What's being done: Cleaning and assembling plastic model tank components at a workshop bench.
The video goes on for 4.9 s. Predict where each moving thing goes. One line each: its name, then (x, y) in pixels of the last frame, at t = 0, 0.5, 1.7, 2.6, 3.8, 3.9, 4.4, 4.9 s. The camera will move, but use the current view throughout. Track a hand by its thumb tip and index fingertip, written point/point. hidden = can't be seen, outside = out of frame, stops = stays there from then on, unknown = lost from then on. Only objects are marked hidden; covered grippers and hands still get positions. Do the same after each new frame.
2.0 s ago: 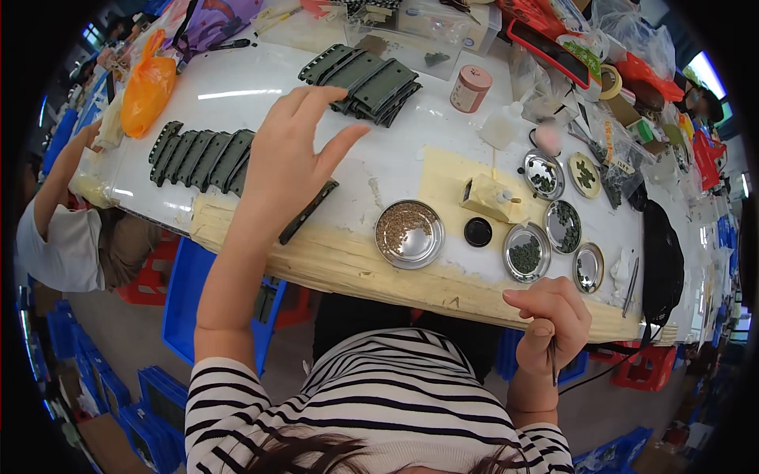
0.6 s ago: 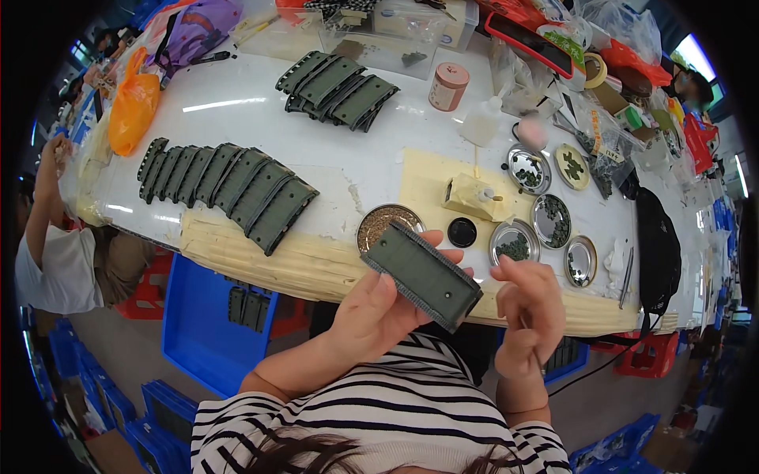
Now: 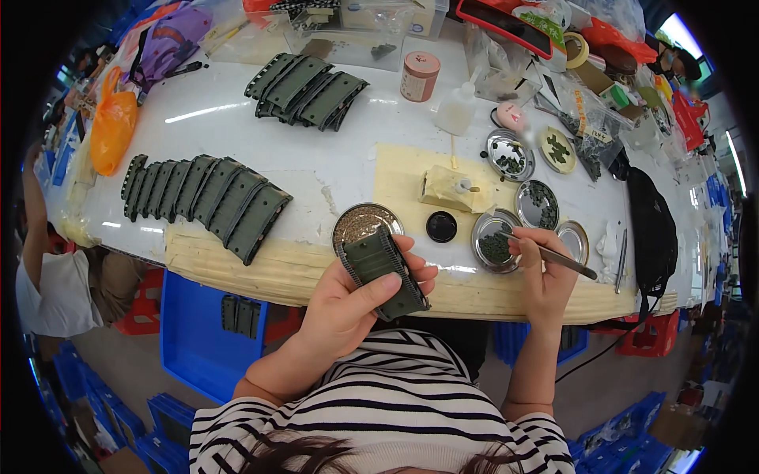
dark green plastic tank hull: (384, 273) (391, 271) (356, 248) (330, 233) (404, 252) stops
metal tweezers: (548, 254) (542, 243) (562, 247) (558, 264) (521, 301) (513, 305) (506, 283) (502, 286)
left hand: (392, 278)/(405, 240) (397, 273)/(380, 208) (323, 230)/(349, 240) (284, 216)/(311, 221) (417, 260)/(430, 251) (419, 261)/(431, 252) (412, 257)/(425, 257) (405, 254)/(422, 254)
right hand: (516, 243)/(516, 232) (518, 232)/(514, 232) (540, 234)/(533, 230) (529, 264)/(531, 259) (469, 298)/(475, 269) (457, 297)/(462, 268) (466, 280)/(457, 260) (467, 278)/(452, 261)

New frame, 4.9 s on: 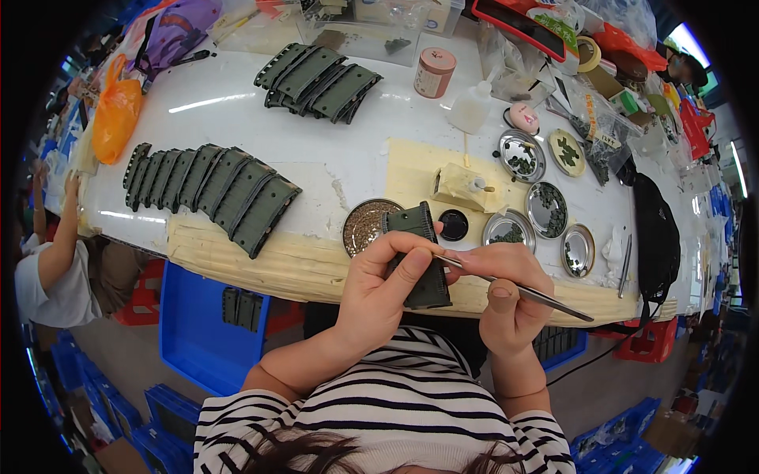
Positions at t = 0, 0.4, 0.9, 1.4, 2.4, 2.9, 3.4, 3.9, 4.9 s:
dark green plastic tank hull: (415, 254) (415, 253) (384, 243) (364, 245) (379, 249) (378, 248) (380, 249) (379, 250) (394, 259)
metal tweezers: (515, 287) (514, 287) (531, 251) (509, 246) (516, 283) (513, 281) (509, 281) (505, 294) (500, 335)
left hand: (418, 252)/(434, 252) (421, 254)/(438, 250) (394, 254)/(368, 184) (348, 235)/(363, 203) (368, 232)/(385, 217) (370, 233)/(387, 218) (371, 234)/(391, 216) (376, 240)/(390, 217) (382, 244)/(409, 225)
right hand: (481, 278)/(466, 260) (482, 277)/(466, 260) (518, 234)/(491, 231) (479, 231)/(476, 226) (495, 278)/(463, 262) (487, 274)/(460, 259) (487, 274)/(460, 260) (481, 284)/(457, 270) (458, 327)/(458, 303)

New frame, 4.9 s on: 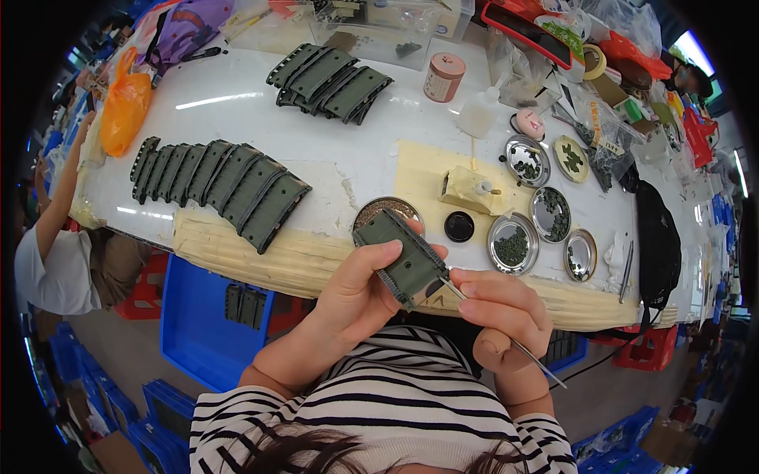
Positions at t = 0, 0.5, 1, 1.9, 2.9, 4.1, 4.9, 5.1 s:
dark green plastic tank hull: (401, 258) (402, 254) (402, 251) (407, 236) (407, 227) (408, 232) (331, 217) (324, 213)
metal tweezers: (504, 333) (503, 341) (499, 338) (515, 348) (489, 321) (485, 328) (441, 241) (433, 240)
left hand: (390, 242)/(416, 225) (394, 245)/(418, 221) (397, 245)/(417, 218) (336, 195)/(418, 197) (344, 183)/(385, 217) (353, 191)/(391, 221) (331, 208)/(327, 171) (324, 207)/(309, 167)
right hand: (463, 325)/(463, 301) (462, 357)/(467, 307) (458, 330)/(465, 305) (464, 367)/(478, 311) (432, 327)/(440, 271) (425, 330)/(440, 278) (405, 246)/(407, 233) (398, 245)/(401, 233)

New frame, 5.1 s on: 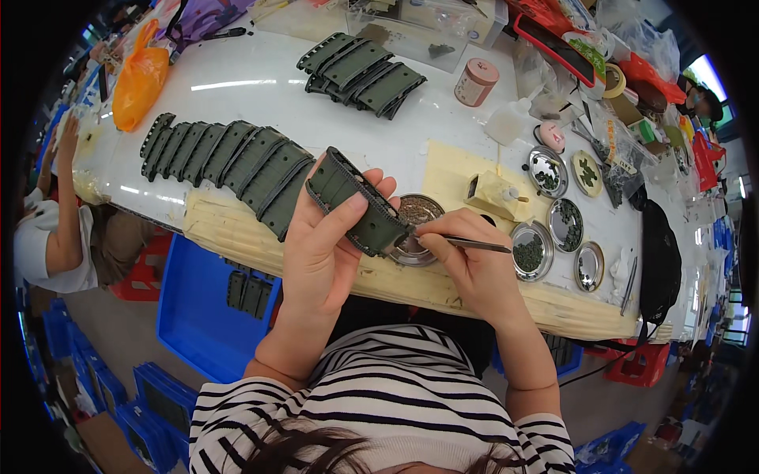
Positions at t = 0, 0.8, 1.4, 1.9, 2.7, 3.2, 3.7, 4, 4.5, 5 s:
dark green plastic tank hull: (356, 204) (436, 257) (441, 268) (441, 272) (444, 276) (414, 229) (400, 232) (408, 227) (419, 229) (417, 229)
metal tweezers: (460, 241) (535, 247) (491, 331) (488, 335) (497, 332) (540, 254) (533, 250) (564, 289) (530, 298) (528, 296)
left hand: (358, 198)/(343, 155) (438, 232)/(447, 257) (443, 237)/(445, 268) (444, 242)/(442, 275) (444, 242)/(448, 274) (414, 232)/(408, 177) (391, 216)/(403, 186) (398, 212)/(409, 189) (408, 212)/(426, 193) (407, 212)/(422, 193)
right hand: (425, 243)/(429, 231) (510, 235)/(482, 240) (446, 323)/(461, 289) (447, 326)/(463, 296) (454, 326)/(469, 289) (518, 238)/(508, 235) (508, 235)/(502, 230) (534, 270)/(520, 258) (499, 292)/(483, 274) (493, 288)/(480, 272)

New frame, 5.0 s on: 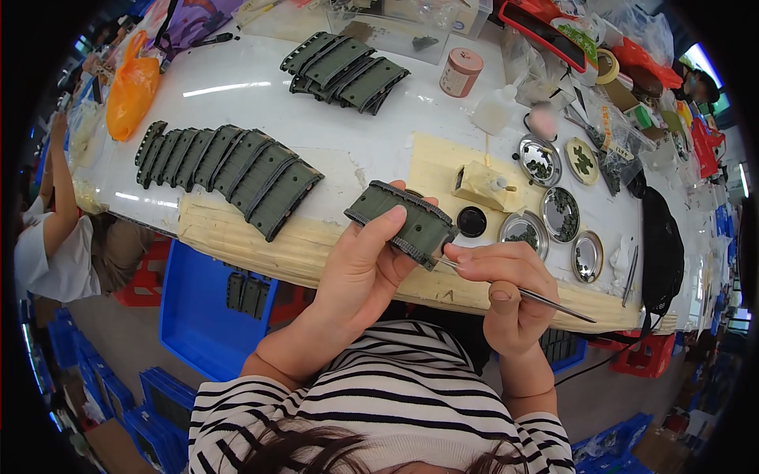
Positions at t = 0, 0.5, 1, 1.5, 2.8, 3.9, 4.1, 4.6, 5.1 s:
dark green plastic tank hull: (401, 224) (403, 224) (404, 223) (409, 223) (421, 207) (424, 227) (424, 229) (418, 228) (418, 229)
metal tweezers: (516, 289) (508, 301) (497, 323) (498, 327) (537, 333) (526, 340) (515, 329) (512, 334) (510, 332)
left hand: (389, 207)/(405, 187) (392, 207)/(406, 189) (390, 209)/(405, 185) (394, 209)/(411, 181) (357, 176)/(426, 196) (360, 190)/(416, 189) (376, 195)/(411, 180) (396, 205)/(399, 168) unknown
right hand: (478, 282)/(464, 265) (473, 290)/(460, 271) (454, 311)/(457, 280) (453, 321)/(458, 288) (533, 374)/(503, 299) (465, 341)/(486, 293) (462, 326)/(474, 288) (475, 330)/(474, 292) (474, 314)/(472, 292)

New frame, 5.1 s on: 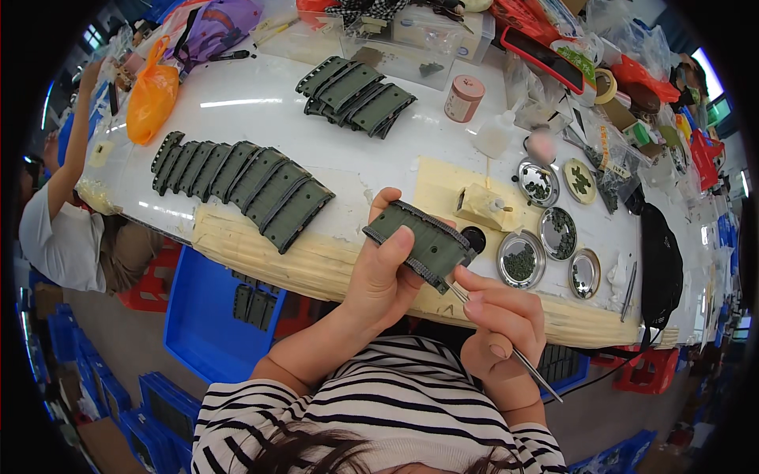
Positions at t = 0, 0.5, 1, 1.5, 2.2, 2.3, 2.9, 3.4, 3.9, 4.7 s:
dark green plastic tank hull: (421, 245) (421, 246) (421, 246) (423, 246) (425, 248) (431, 247) (433, 219) (433, 216) (414, 237) (415, 248)
metal tweezers: (504, 340) (505, 337) (505, 336) (504, 338) (503, 341) (521, 338) (521, 332) (519, 314) (539, 312) (510, 339)
right hand: (471, 324)/(469, 302) (467, 348)/(464, 303) (470, 343)/(464, 302) (460, 352)/(465, 302) (458, 345)/(465, 305) (470, 357)/(482, 307) (458, 343)/(483, 292) (458, 323)/(482, 273) (521, 325)/(503, 277) (461, 349)/(475, 304)

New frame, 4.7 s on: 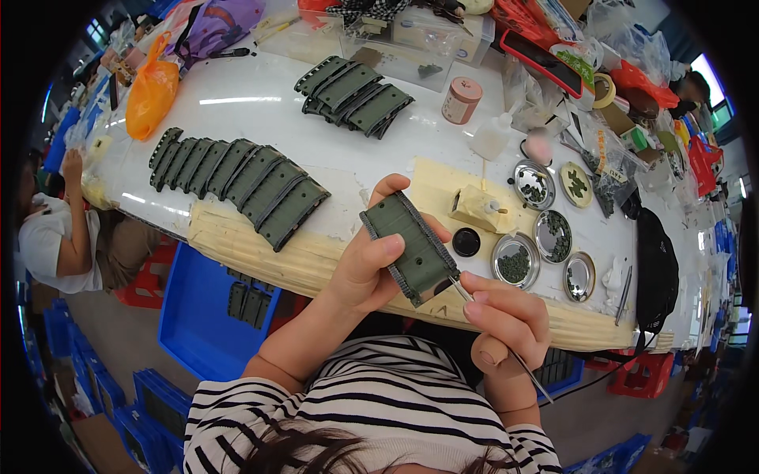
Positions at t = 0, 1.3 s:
dark green plastic tank hull: (409, 248) (430, 251)
left hand: (391, 240)/(403, 178) (400, 204)/(440, 215)

